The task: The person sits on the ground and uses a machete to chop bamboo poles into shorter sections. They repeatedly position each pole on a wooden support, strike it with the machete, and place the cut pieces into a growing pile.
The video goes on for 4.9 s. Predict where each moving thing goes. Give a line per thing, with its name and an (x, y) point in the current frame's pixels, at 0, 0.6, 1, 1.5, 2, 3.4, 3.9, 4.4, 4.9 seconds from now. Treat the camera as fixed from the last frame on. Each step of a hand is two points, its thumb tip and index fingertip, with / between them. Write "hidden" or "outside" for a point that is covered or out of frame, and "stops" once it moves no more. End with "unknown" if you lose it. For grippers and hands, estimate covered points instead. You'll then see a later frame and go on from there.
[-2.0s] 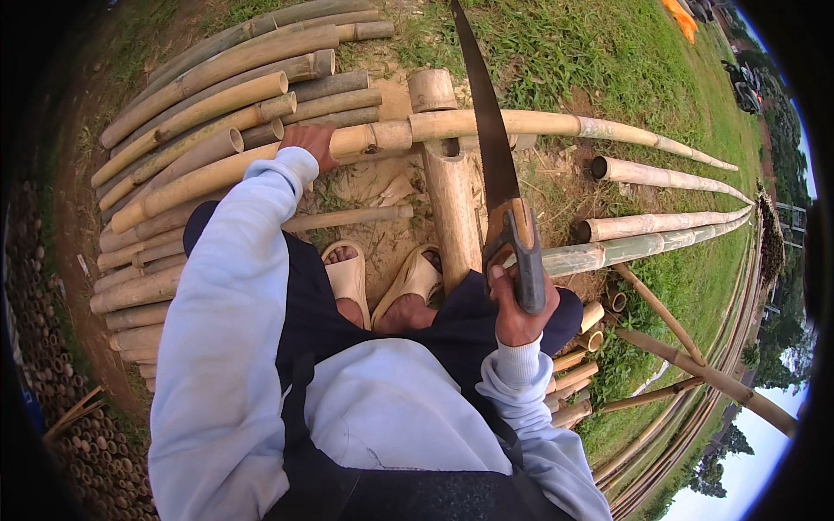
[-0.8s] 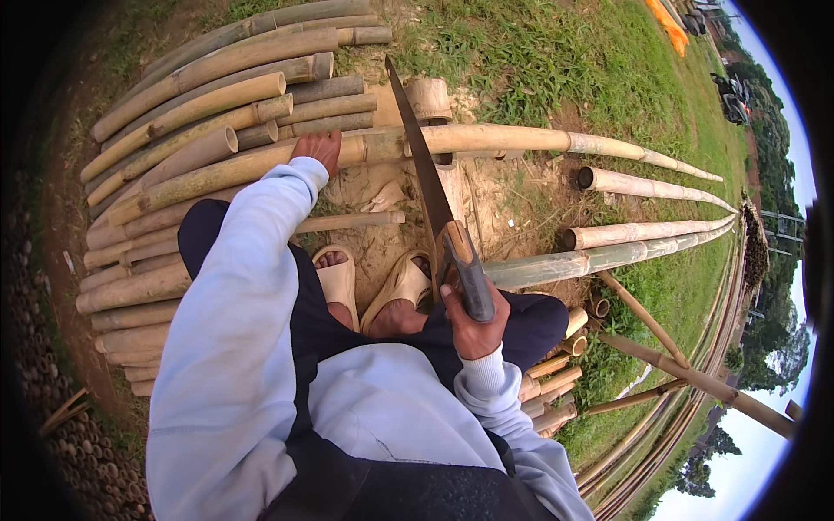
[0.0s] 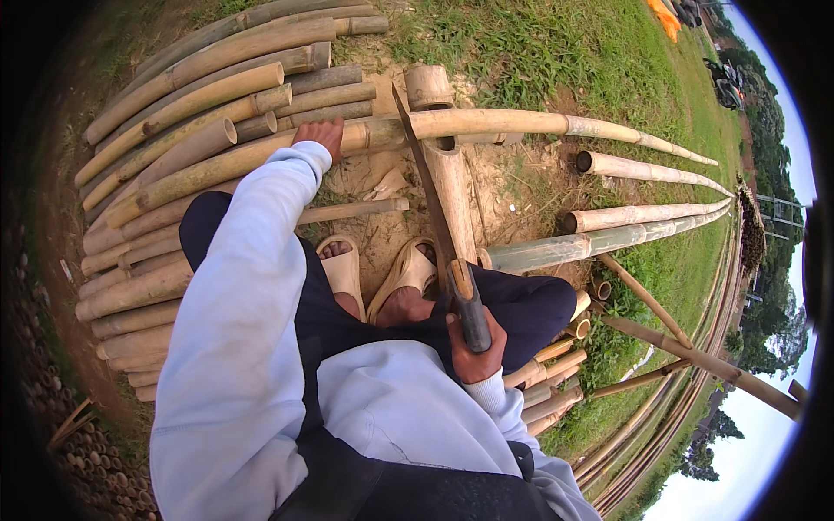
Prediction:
hand saw with dark blade: (443, 234) (411, 148) (416, 155) (414, 159) (422, 189) (431, 219) (426, 210) (444, 175) (529, 170)
long yellowish bamboo pole: (541, 122) (539, 124) (543, 123) (540, 121) (540, 122) (559, 125) stops
yellow-green bamboo section: (248, 158) (248, 159) (244, 157) (245, 160) (249, 157) (244, 158) (224, 142) (156, 134) (127, 296)
left hand: (333, 144)/(332, 126) (333, 151)/(332, 131) (332, 154)/(330, 131) (335, 155)/(331, 131) (333, 156)/(330, 133) (330, 150)/(328, 131) (323, 136)/(330, 124) (238, 105)/(242, 69) (164, 289)/(154, 260)
right hand: (450, 314)/(459, 313) (420, 220)/(428, 218) (423, 233)/(433, 233) (420, 235)/(428, 229) (424, 258)/(432, 253) (438, 295)/(447, 292) (431, 274)/(440, 263) (455, 265)/(461, 264) (526, 243)/(527, 251)

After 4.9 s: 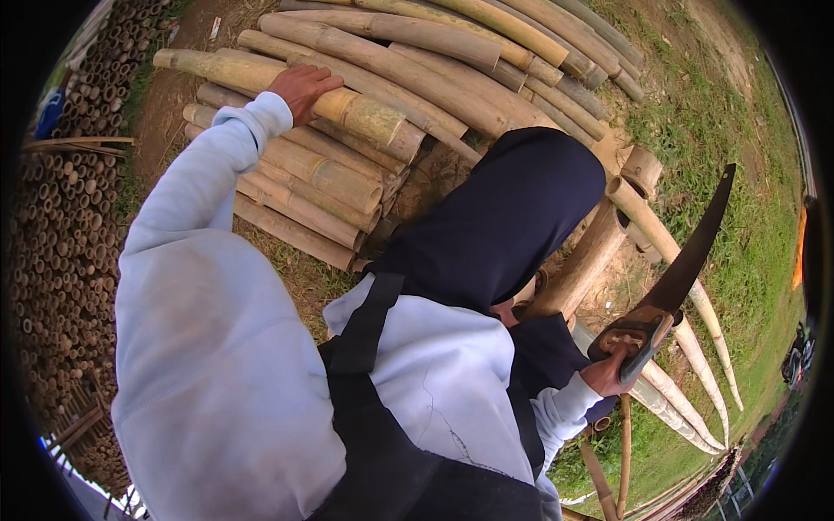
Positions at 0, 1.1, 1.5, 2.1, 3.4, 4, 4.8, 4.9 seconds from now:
hand saw with dark blade: (671, 289) (676, 316) (674, 302) (687, 321) (691, 332) (689, 314) (697, 310) (699, 315)
yellow-green bamboo section: (287, 82) (289, 120) stops
grey-brown bamboo section: (365, 59) (394, 65) (391, 69) (394, 53) (383, 29) (375, 33) outside outside
left hand: (320, 110)/(339, 81) (500, 115)/(496, 91) (459, 131)/(483, 103) (469, 109)/(505, 85) (416, 42)/(402, 43) (433, 18)/(432, 37) outside outside
right hand: (629, 336)/(624, 342) (628, 362)/(627, 365) (630, 355)/(629, 358) (639, 363)/(632, 369) (640, 376)/(634, 377) (633, 368)/(634, 369) (635, 370)/(641, 369) (635, 375)/(643, 373)

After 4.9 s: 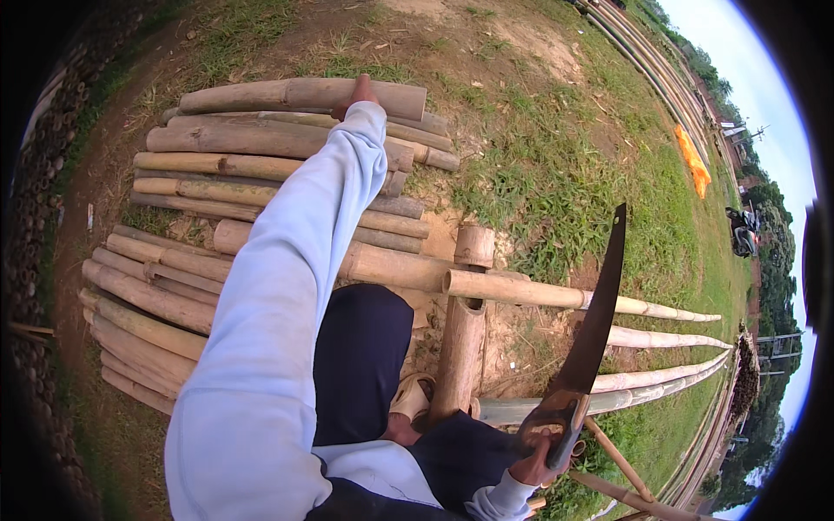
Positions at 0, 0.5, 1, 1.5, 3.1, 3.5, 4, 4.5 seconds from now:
hand saw with dark blade: (589, 345) (582, 344) (583, 344) (577, 347) (635, 437) (648, 413) (654, 375) (638, 384)
long yellowish bamboo pole: (582, 300) (582, 300) (582, 300) (582, 300) (572, 299) (487, 290) (467, 281) (467, 281)
grey-brown bamboo section: (302, 94) (313, 106) (324, 103) stops
thin bamboo measuring stick: (215, 287) (215, 287) (215, 287) (215, 287) (215, 287) (215, 287) (264, 291) (275, 292)
left hand: (371, 73)/(353, 99) (395, 115)/(370, 108) (367, 126)/(367, 99) (305, 261)/(302, 254) (329, 238)/(346, 204) (157, 235)/(159, 207) (326, 312)/(327, 299) (316, 297)/(322, 284)
right hand: (546, 432)/(555, 426) (551, 427)/(556, 422) (550, 426)/(550, 427) (548, 432)/(548, 430) (578, 481)/(583, 479) (608, 469)/(600, 472) (602, 459)/(596, 464) (596, 453)/(589, 457)

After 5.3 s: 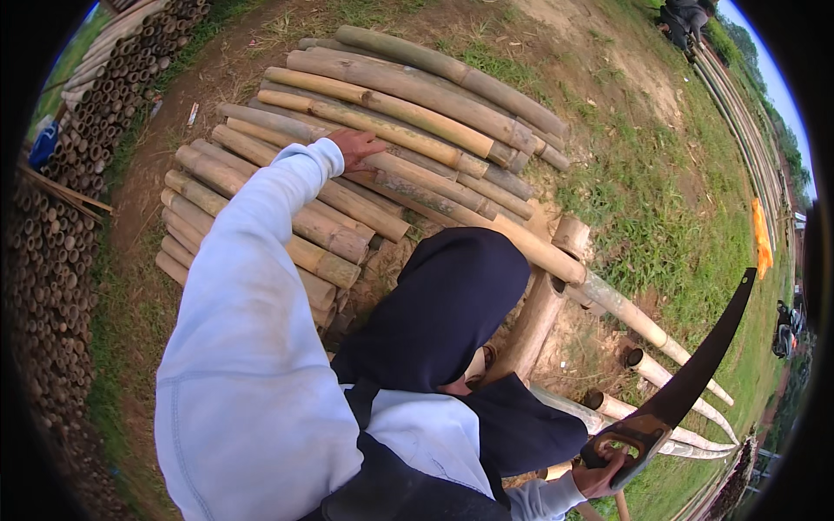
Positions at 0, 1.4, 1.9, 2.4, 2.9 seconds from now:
hand saw with dark blade: (684, 388) (613, 362) (549, 294) (529, 321) (531, 324)
long yellowish bamboo pole: (558, 262) (597, 284) stops
thin bamboo measuring stick: (365, 154) (419, 173) (430, 182) stops
left hand: (374, 174)/(380, 150) (417, 206)/(426, 175) (450, 220)/(458, 191) (450, 222)/(463, 194) (453, 221)/(467, 194)
right hand: (624, 449)/(612, 457) (574, 412)/(577, 415) (519, 350)/(525, 348) (494, 383)/(509, 368) (499, 377)/(507, 365)

